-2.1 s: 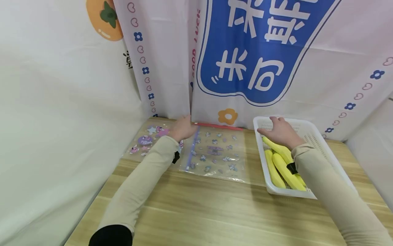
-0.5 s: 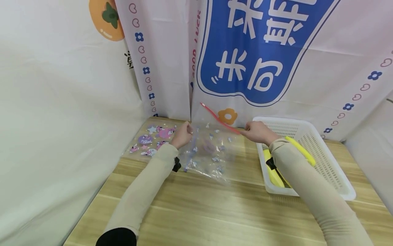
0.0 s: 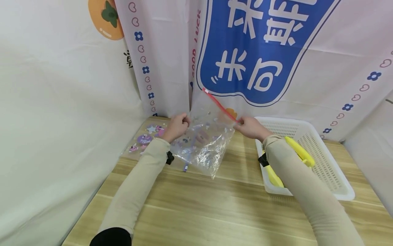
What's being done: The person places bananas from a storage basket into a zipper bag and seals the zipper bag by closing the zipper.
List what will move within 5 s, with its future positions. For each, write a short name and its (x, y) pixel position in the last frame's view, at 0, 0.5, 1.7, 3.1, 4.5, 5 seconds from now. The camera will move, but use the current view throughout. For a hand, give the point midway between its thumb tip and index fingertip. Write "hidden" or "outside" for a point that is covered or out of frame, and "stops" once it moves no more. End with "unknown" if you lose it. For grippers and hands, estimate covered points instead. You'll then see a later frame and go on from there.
clear bag with red zipper: (204, 137) (208, 145) (206, 159) (205, 160) (209, 159) (209, 154)
left hand: (182, 124) (183, 125) (208, 131) (215, 132) (211, 136) (210, 132)
right hand: (230, 125) (225, 126) (216, 146) (216, 151) (223, 145) (226, 144)

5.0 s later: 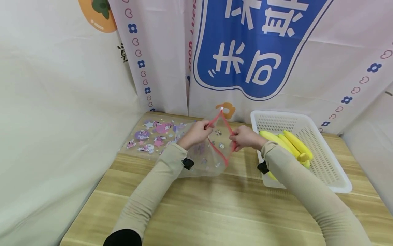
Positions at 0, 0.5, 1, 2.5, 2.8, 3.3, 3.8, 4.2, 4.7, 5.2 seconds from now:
left hand: (208, 128) (203, 126) (198, 122) (205, 121) (206, 121) (206, 121) (206, 122) (208, 123) (210, 127) (210, 127)
right hand: (224, 140) (227, 139) (229, 138) (227, 140) (229, 136) (245, 130) (263, 130) (272, 130) (275, 132) (276, 135)

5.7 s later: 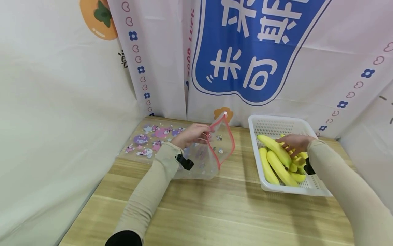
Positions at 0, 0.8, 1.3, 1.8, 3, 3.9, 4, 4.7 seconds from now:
single yellow banana: (278, 148) (278, 150) (278, 150) (276, 147) (261, 134) (246, 139) (246, 139) (235, 145)
right hand: (271, 142) (270, 149) (271, 152) (269, 149) (256, 134) (239, 139) (238, 139) (227, 142)

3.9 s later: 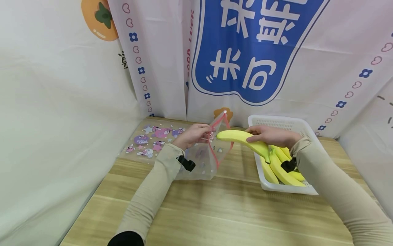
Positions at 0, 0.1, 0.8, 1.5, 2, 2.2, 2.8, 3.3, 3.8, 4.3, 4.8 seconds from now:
clear bag with red zipper: (204, 153) (205, 153) (207, 152) (209, 151) (211, 150) (211, 150) (211, 148) (212, 150) stops
single yellow banana: (246, 138) (245, 138) (234, 144) (228, 147) (224, 149) (222, 150) (213, 152) (206, 162) stops
left hand: (208, 130) (208, 130) (210, 129) (212, 129) (213, 128) stops
right hand: (239, 139) (238, 139) (227, 142) (226, 147) (223, 148) (220, 148) (216, 150) (218, 149) (235, 139) (266, 131) (283, 135)

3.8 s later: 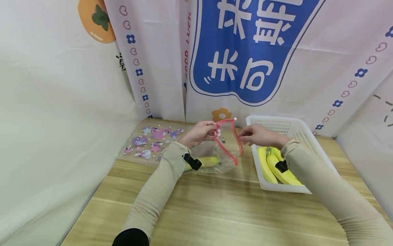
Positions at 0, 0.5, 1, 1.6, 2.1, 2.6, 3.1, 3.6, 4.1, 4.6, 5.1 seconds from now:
bunch of three bananas: (279, 153) (279, 153) (279, 153) (279, 153) (280, 145) (278, 146) (279, 146) (279, 146) (277, 144) (273, 139) (257, 131)
right hand: (234, 139) (264, 131) (281, 135) (285, 144) (284, 148) (284, 147) (283, 145) (281, 147) (281, 145) (281, 139) (275, 137)

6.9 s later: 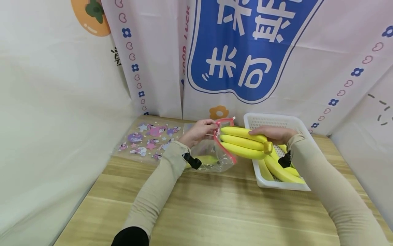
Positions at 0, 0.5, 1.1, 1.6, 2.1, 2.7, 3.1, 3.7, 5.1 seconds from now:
bunch of three bananas: (244, 143) (243, 144) (235, 146) (228, 148) (225, 151) (223, 150) (222, 150) (221, 149) (215, 149)
right hand: (242, 136) (244, 138) (236, 140) (231, 143) (228, 145) (225, 144) stops

